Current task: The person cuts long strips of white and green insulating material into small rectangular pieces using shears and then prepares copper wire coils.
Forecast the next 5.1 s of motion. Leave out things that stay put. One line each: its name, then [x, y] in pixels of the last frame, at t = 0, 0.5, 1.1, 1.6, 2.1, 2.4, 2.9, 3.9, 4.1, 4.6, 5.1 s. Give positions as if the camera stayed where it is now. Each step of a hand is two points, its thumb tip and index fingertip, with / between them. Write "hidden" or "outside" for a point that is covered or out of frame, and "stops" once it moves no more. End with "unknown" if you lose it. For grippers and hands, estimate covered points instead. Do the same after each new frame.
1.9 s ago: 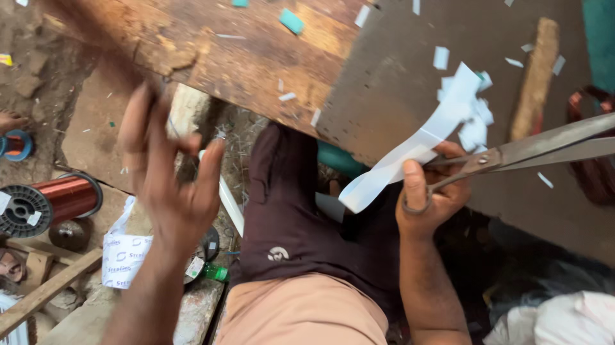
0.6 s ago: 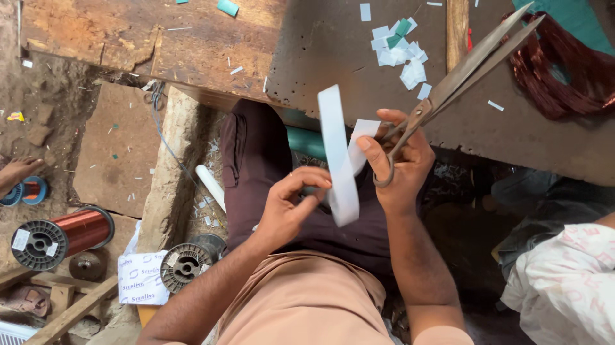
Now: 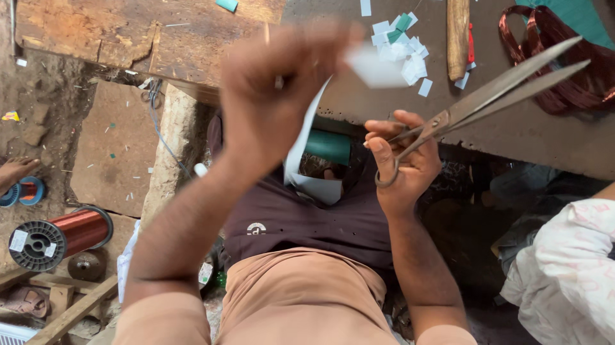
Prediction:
large metal shears: [442, 123] [407, 141] [347, 208] [337, 219] [336, 216] [336, 216] [336, 212] [337, 210] [337, 209] [339, 208] [339, 203]
long white insulating strip: [312, 110] [310, 78] [313, 101] [319, 117] [319, 119] [319, 118] [319, 115] [319, 127] [320, 127] [325, 134] [327, 141]
left hand: [333, 80]/[341, 66] [319, 147]/[318, 131] [324, 169]/[324, 141] [325, 174]/[326, 135] [325, 173]/[326, 135] [325, 172]/[325, 133] [326, 180]/[325, 140] [330, 202]/[327, 157] [329, 178]/[325, 139] [334, 190]/[331, 143] [335, 203]/[329, 149]
right hand: [375, 139]/[397, 115] [364, 163]/[374, 146] [327, 239]/[332, 238] [319, 254]/[329, 247] [318, 250]/[329, 249] [319, 248]/[330, 249] [319, 243]/[330, 242] [318, 239]/[331, 237] [318, 241]/[329, 240] [319, 236]/[328, 229] [321, 233]/[326, 220]

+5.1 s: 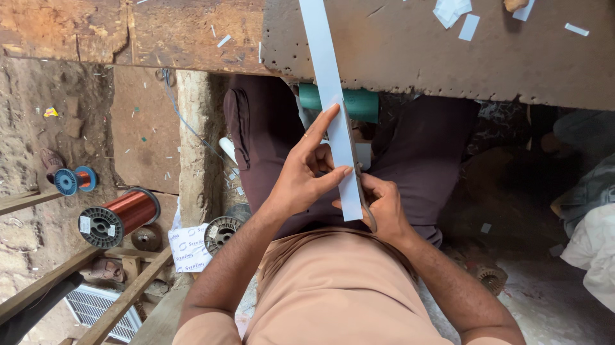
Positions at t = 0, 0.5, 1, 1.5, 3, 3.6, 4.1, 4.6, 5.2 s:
large metal shears: [357, 169] [360, 167] [358, 166] [358, 168] [360, 148] [359, 152] [362, 147] [387, 147] [413, 149]
long white insulating strip: [331, 96] [338, 113] [339, 121] [336, 124] [347, 159] [351, 179] [363, 203] [357, 185] [276, 121]
left hand: [349, 172]/[334, 106] [346, 154]/[334, 92] [348, 167]/[334, 100] [340, 136]/[329, 81] [350, 143]/[338, 73] [351, 161]/[337, 82] [352, 146]/[342, 69] [331, 119]/[289, 48] [279, 115]/[212, 45]
right hand: [338, 204]/[343, 189] [337, 205]/[344, 190] [335, 203]/[341, 187] [334, 204]/[342, 195] [335, 193]/[341, 169] [335, 191]/[340, 172] [337, 192]/[346, 171] [363, 187]/[353, 175] [355, 180]/[367, 156]

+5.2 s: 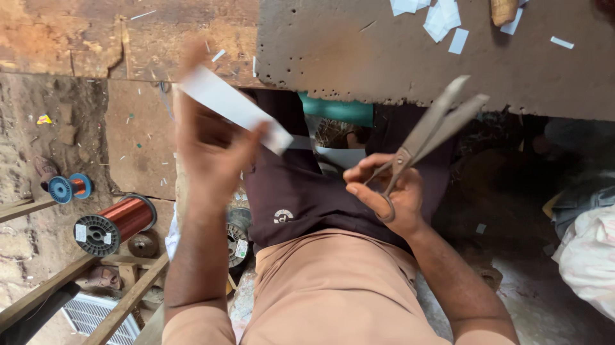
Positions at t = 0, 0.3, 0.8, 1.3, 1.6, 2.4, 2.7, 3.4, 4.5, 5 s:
large metal shears: [406, 155] [382, 152] [395, 121] [456, 68] [383, 131] [388, 135] [391, 132] [385, 136] [352, 169] [351, 167]
long white insulating strip: [269, 134] [233, 126] [236, 121] [243, 89] [278, 87] outside [283, 28] [309, 27] stops
left hand: [272, 127]/[204, 62] [256, 133]/[205, 63] [310, 147]/[306, 117] [361, 96]/[358, 79] [371, 70]/[370, 54] [397, 64]/[396, 22] [339, 125]/[331, 91] [331, 124]/[329, 92] [334, 120]/[327, 68] [335, 123]/[326, 71]
right hand: [350, 188]/[360, 163] [331, 182]/[339, 160] [345, 167]/[353, 143] [386, 114]/[398, 91] [354, 162]/[359, 161] [361, 166]/[366, 162] [361, 164]/[365, 159] [355, 169]/[360, 168] [333, 208]/[348, 204] [334, 209]/[346, 202]

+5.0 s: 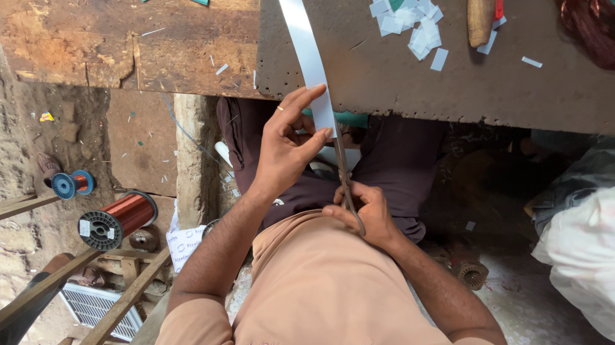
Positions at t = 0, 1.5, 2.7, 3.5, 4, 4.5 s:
large metal shears: [344, 172] [350, 170] [343, 167] [360, 156] [368, 140] [369, 118]
long white insulating strip: [306, 46] [307, 44] [312, 48] [290, 61] [264, 96] [296, 75]
left hand: [329, 133]/[321, 86] [326, 127]/[319, 84] [332, 134]/[323, 86] [340, 135]/[339, 113] [360, 71]/[362, 57] [378, 57]/[379, 43]
right hand: [327, 211]/[339, 205] [329, 200]/[338, 199] [324, 204]/[337, 197] [336, 191]/[343, 182] [343, 171]/[351, 162] [338, 149]/[352, 139]

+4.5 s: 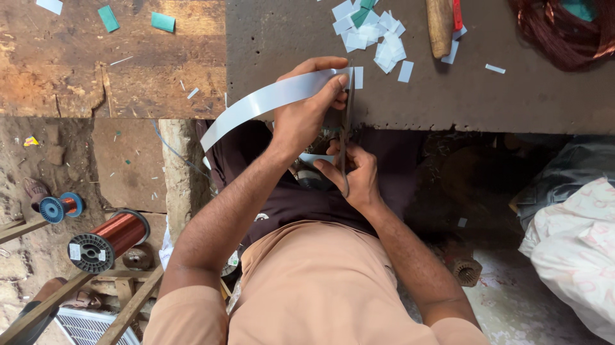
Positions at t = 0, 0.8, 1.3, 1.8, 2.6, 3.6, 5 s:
long white insulating strip: [264, 99] [269, 94] [266, 95] [266, 95] [271, 87] [269, 88] [298, 40]
left hand: [343, 77]/[344, 62] [343, 75]/[344, 60] [341, 75]/[345, 61] [338, 75]/[345, 60] [341, 75]/[345, 61] [342, 75]/[346, 62] [319, 103]/[289, 44]
right hand: [317, 165]/[330, 153] [316, 165]/[329, 154] [314, 166]/[328, 154] [313, 166]/[327, 153] [313, 164]/[326, 161] stops

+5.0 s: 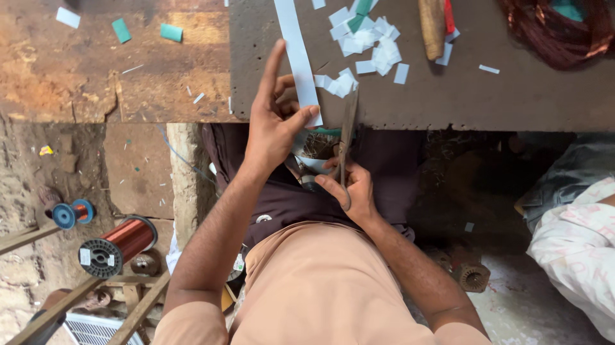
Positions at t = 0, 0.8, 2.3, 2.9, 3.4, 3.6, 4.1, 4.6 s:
large metal shears: [345, 146] [329, 166] [332, 159] [342, 157] [339, 138] stops
long white insulating strip: [296, 50] [291, 61] [299, 72] [225, 131] [258, 105] [260, 104] stops
left hand: [317, 109]/[287, 54] [311, 123]/[299, 73] [319, 145]/[301, 91] [303, 107]/[301, 97] [330, 88]/[332, 75] [332, 88]/[333, 74] [327, 87]/[333, 72] [325, 84]/[334, 72]
right hand: [320, 178]/[326, 169] [310, 203]/[322, 193] [312, 193]/[324, 189] [318, 189]/[325, 182] [313, 172]/[326, 160] stops

